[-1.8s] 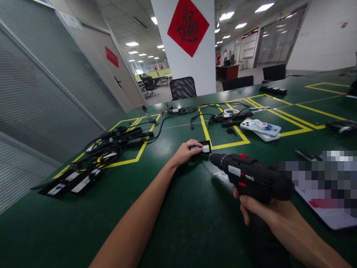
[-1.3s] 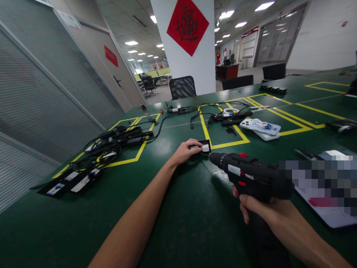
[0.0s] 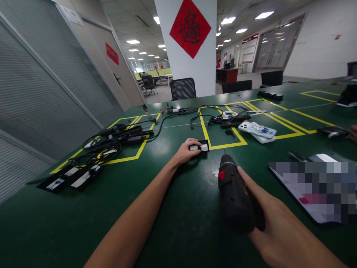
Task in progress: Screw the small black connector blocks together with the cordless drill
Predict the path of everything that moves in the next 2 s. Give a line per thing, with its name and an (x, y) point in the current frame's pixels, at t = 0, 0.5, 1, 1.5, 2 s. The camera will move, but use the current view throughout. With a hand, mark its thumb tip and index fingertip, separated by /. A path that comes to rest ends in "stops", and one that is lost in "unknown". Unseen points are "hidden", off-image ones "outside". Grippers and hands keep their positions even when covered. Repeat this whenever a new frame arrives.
black and red cordless drill: (235, 197) (210, 192) (209, 189) (207, 193) (207, 193)
right hand: (245, 216)/(238, 169) (222, 212)/(213, 176) (206, 189)/(217, 169) (199, 143)/(200, 139) (204, 142)/(205, 140)

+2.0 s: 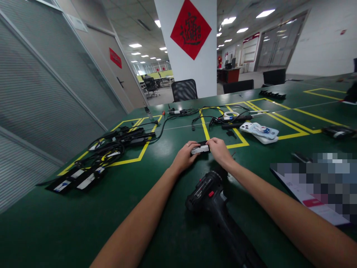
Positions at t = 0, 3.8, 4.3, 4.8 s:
small black connector block with white label: (200, 149) hidden hidden (70, 224)
right hand: (205, 144)/(206, 142) (185, 162)/(189, 155) (188, 163)/(187, 157) (179, 159)/(177, 159)

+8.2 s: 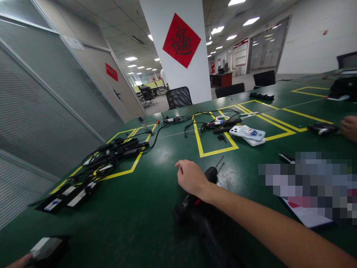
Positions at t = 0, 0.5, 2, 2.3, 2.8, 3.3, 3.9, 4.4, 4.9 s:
black and red cordless drill: (194, 205) (194, 205) (195, 201) (195, 199) (221, 172) (230, 167) (233, 170) (231, 179) (233, 181)
small black connector block with white label: (85, 219) (103, 206) (190, 161) stops
right hand: (175, 171)/(175, 167) (175, 172)/(175, 167) (186, 218)/(199, 185) (200, 231)/(197, 190) (213, 189)/(213, 163) (215, 180)/(215, 189) (220, 186)/(225, 202) (218, 195)/(225, 213) (221, 199)/(227, 212)

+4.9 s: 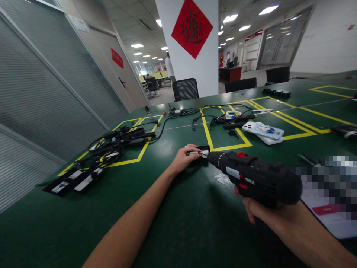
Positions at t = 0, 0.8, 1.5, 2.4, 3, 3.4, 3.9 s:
black and red cordless drill: (257, 180) (251, 184) (253, 187) stops
right hand: (245, 199)/(251, 214) (246, 205)/(242, 211) (242, 201)/(234, 186) (242, 199)/(232, 183) (243, 201)/(237, 198) (243, 199)/(237, 189) (242, 201)/(237, 192)

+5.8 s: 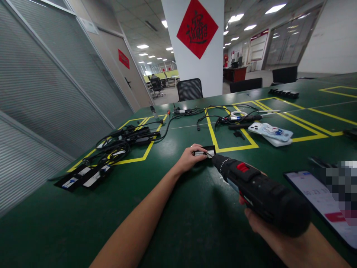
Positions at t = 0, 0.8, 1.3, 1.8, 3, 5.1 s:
right hand: (252, 203)/(242, 171) (251, 206)/(238, 171) (250, 205)/(240, 167) (249, 210)/(238, 166) (248, 210)/(237, 167) unknown

